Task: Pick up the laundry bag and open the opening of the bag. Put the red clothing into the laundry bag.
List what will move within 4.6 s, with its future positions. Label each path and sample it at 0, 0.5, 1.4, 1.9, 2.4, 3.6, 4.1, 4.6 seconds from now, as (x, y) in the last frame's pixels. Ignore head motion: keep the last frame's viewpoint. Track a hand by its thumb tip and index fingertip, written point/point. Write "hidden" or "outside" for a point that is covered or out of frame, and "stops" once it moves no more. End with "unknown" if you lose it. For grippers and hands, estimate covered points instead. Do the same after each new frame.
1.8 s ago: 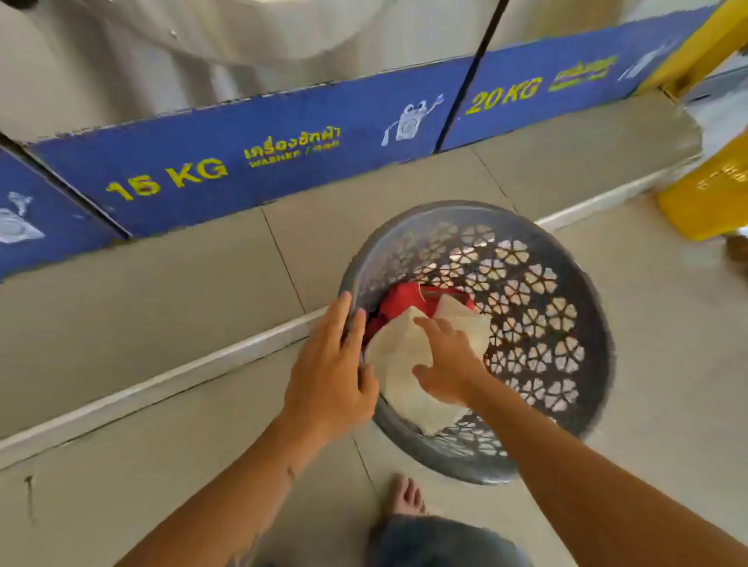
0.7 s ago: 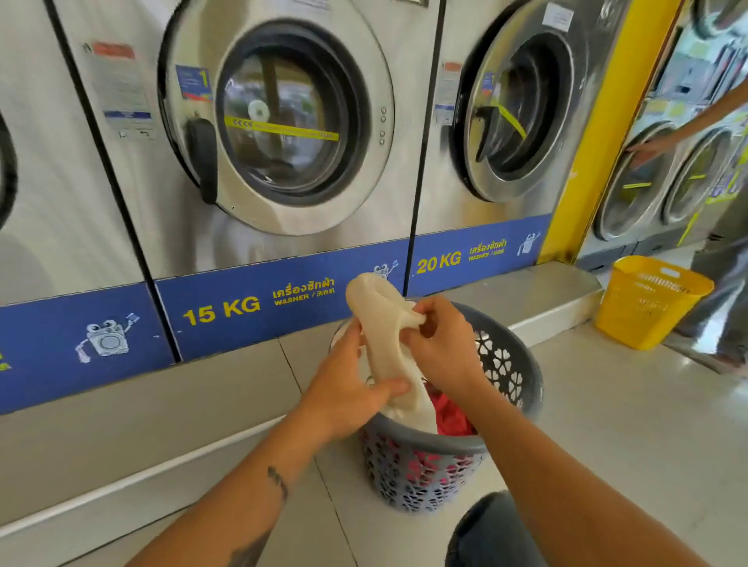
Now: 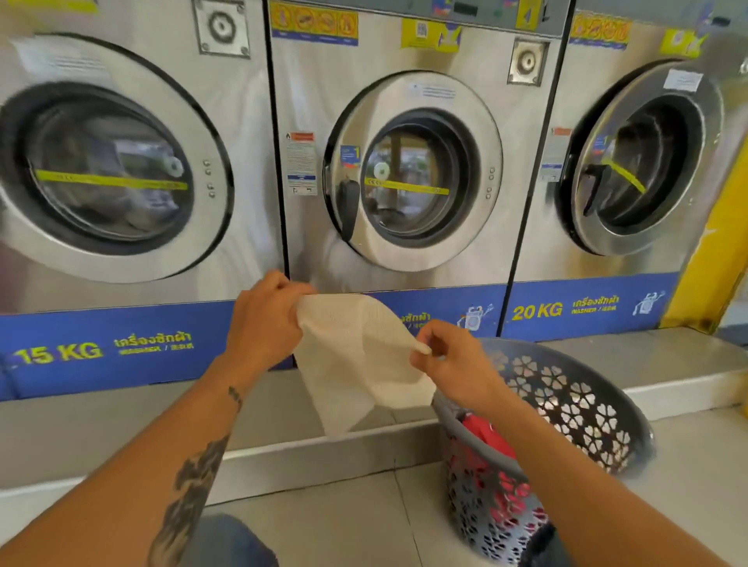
cream mesh laundry bag: (354, 357) (387, 487) (379, 473) (371, 475) (391, 446) (400, 418) (392, 423) (392, 423)
red garment: (491, 442) (491, 442) (491, 442) (491, 442) (491, 442) (496, 439) (430, 388) (434, 392)
left hand: (291, 308)/(314, 292) (363, 433)/(366, 449) (370, 417)/(380, 421) (368, 438)/(370, 424) (387, 388)/(398, 380) (390, 357)/(399, 348) (384, 361)/(397, 352) (393, 364)/(407, 350)
right hand: (414, 358)/(422, 357) (403, 431)/(409, 432) (388, 453)/(383, 447) (399, 465)/(381, 460) (478, 416)/(462, 401) (493, 413)/(485, 415) (443, 391)/(443, 367) (438, 400)/(441, 387)

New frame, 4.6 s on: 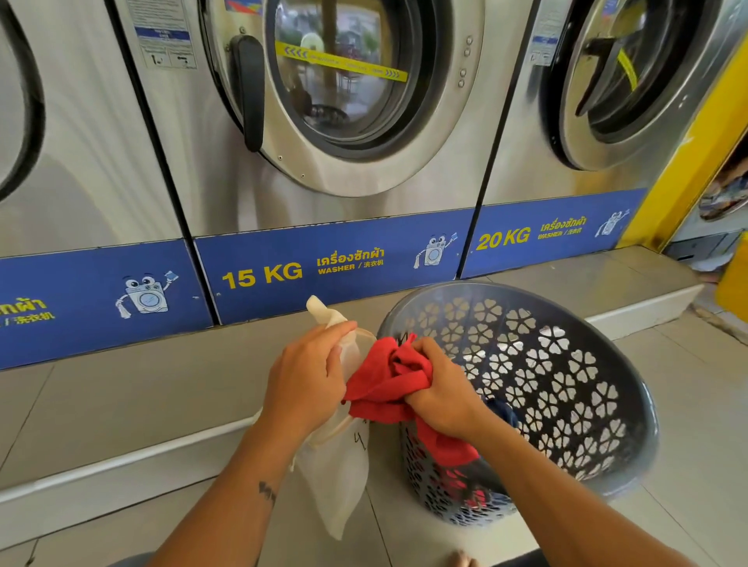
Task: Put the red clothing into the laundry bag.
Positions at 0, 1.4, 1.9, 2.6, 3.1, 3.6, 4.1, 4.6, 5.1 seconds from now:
cream mesh laundry bag: (334, 438) (315, 428) (314, 427) (273, 447) (278, 468) (289, 463) (287, 482) (282, 501) (300, 497)
red garment: (395, 386) (377, 367) (380, 383) (374, 393) (354, 415) (337, 421) (315, 441) (303, 476) (316, 485)
left hand: (334, 343)/(355, 319) (312, 331)/(326, 297) (319, 336)/(337, 301) (281, 331)/(297, 300) (292, 357)/(311, 326) (293, 343)/(308, 311) (274, 360)/(290, 330) (249, 383)/(285, 362) (274, 399)/(307, 368)
right hand: (400, 382)/(404, 365) (378, 414)/(368, 370) (380, 395)/(370, 347) (305, 439)/(301, 403) (380, 420)/(380, 345) (338, 390)/(319, 369) (301, 460)/(301, 437) (357, 458)/(355, 453) (319, 454)/(306, 453)

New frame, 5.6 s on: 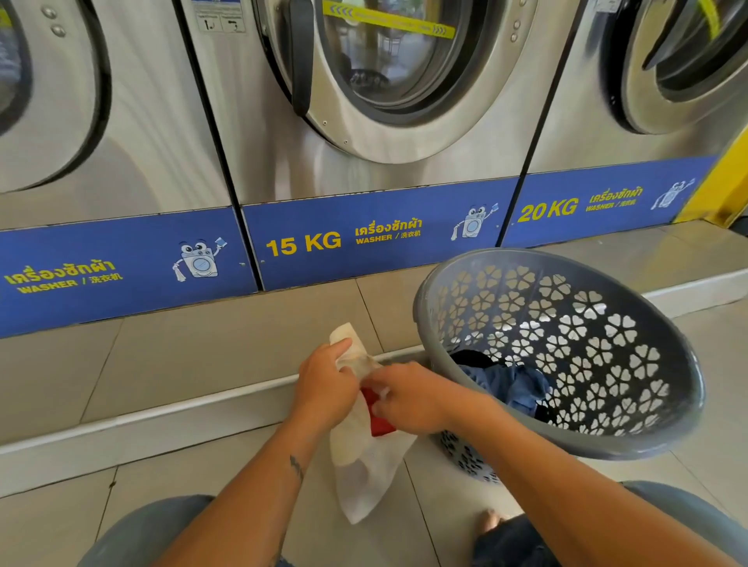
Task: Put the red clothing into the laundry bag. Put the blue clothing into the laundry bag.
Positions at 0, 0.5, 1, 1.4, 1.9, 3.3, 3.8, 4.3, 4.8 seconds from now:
cream mesh laundry bag: (362, 438) (385, 428) (393, 407) (379, 418) (371, 414) (360, 407) (328, 403) (344, 393) (327, 391)
red garment: (378, 415) (399, 412) (402, 403) (390, 403) (380, 391) hidden hidden hidden hidden
blue garment: (510, 386) (510, 386) (501, 382) (487, 392) (470, 322) (415, 335) (398, 349) (384, 357) (352, 360)
left hand: (345, 367)/(348, 334) (381, 355)/(376, 320) (390, 353)/(388, 320) (374, 354)/(374, 326) (352, 328)/(358, 293) (355, 305)/(365, 272) (330, 309)/(345, 266) (324, 296)/(337, 253) (318, 304)/(333, 263)
right hand: (376, 407)/(358, 398) (491, 382)/(473, 343) (464, 431)/(450, 378) (469, 384)/(458, 380) (481, 316)/(469, 304) (438, 317)/(431, 311) (354, 398)/(347, 405) (416, 369)/(408, 338) (331, 394)/(312, 394)

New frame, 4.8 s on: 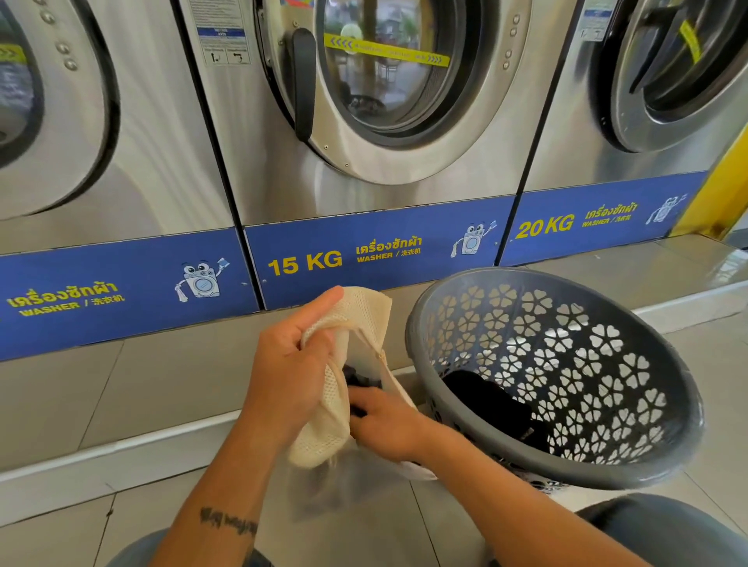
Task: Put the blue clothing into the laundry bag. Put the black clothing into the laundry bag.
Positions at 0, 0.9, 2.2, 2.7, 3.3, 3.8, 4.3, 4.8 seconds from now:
cream mesh laundry bag: (333, 415) (330, 469) (373, 454) (385, 442) (365, 453) (331, 470) (311, 466) (314, 449)
blue garment: (359, 383) (342, 432) (393, 419) (400, 407) (380, 417) (353, 434) (340, 429) hidden
black garment: (497, 409) (497, 409) (497, 409) (475, 399) (479, 395) (402, 371) (413, 375) (391, 386)
left hand: (323, 326)/(338, 285) (288, 387)/(308, 369) (364, 375)/(360, 350) (379, 376)/(379, 357) (354, 388)/(358, 363) (306, 377)/(318, 347) (292, 358)/(299, 326) (322, 338)/(328, 318)
right hand: (335, 417)/(316, 417) (385, 470)/(368, 432) (468, 418)/(451, 376) (465, 450)/(448, 419) (479, 387)/(461, 379) (427, 364)/(422, 327) (441, 352)/(425, 314) (353, 424)/(341, 405)

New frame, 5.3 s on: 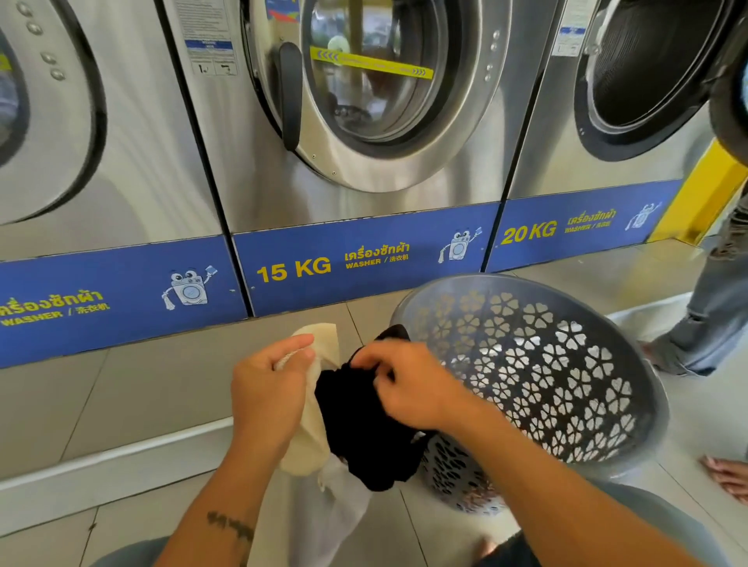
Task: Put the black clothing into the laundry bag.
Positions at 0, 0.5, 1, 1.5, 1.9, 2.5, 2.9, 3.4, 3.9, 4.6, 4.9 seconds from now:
cream mesh laundry bag: (311, 456) (318, 474) (310, 454) (326, 462) (339, 463) (303, 495) (304, 517) (268, 536) (275, 532) (262, 517) (305, 490)
black garment: (368, 419) (381, 413) (398, 396) (382, 406) (386, 408) (351, 439) (343, 462) (288, 464) (299, 463) (290, 460) (314, 431)
left hand: (307, 348)/(312, 333) (314, 351)/(323, 342) (324, 341)/(335, 330) (321, 336)/(331, 323) (330, 352)/(337, 332) (274, 381)/(287, 361) (287, 424)/(305, 406) (255, 460)/(268, 427) (245, 455)/(255, 427) (207, 450)/(232, 407) (241, 443)/(259, 403)
right hand: (381, 380)/(353, 359) (412, 379)/(409, 357) (337, 436)/(321, 440) (398, 395)/(408, 350) (372, 401)/(357, 362) (312, 456)/(292, 427) (335, 490)/(347, 436) (276, 505)/(263, 486) (306, 510)/(317, 454) (301, 488)/(302, 489) (332, 438)/(338, 401)

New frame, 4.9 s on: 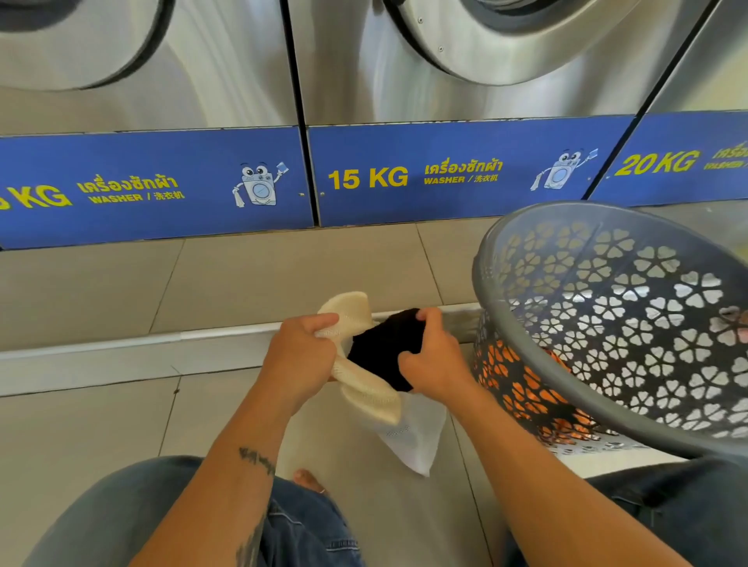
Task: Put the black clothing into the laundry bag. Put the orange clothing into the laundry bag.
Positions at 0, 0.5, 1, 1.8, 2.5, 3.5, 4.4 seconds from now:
cream mesh laundry bag: (380, 403) (395, 416) (424, 400) (457, 369) (431, 369) (387, 446) (361, 437)
black garment: (388, 348) (411, 367) (439, 362) (473, 339) (445, 351) (393, 405) hidden
orange garment: (528, 383) (528, 383) (528, 383) (545, 391) (535, 369) (392, 318) (384, 387)
left hand: (319, 346)/(337, 311) (354, 360)/(380, 326) (396, 328)/(401, 303) (450, 305)/(450, 282) (419, 321)/(420, 298) (338, 360)/(347, 326) (328, 359)/(336, 324)
right hand: (405, 358)/(413, 322) (378, 395)/(387, 390) (469, 329)/(447, 315) (509, 381)/(494, 335) (544, 348)/(518, 325) (403, 316)/(411, 293) (401, 371)/(406, 342)

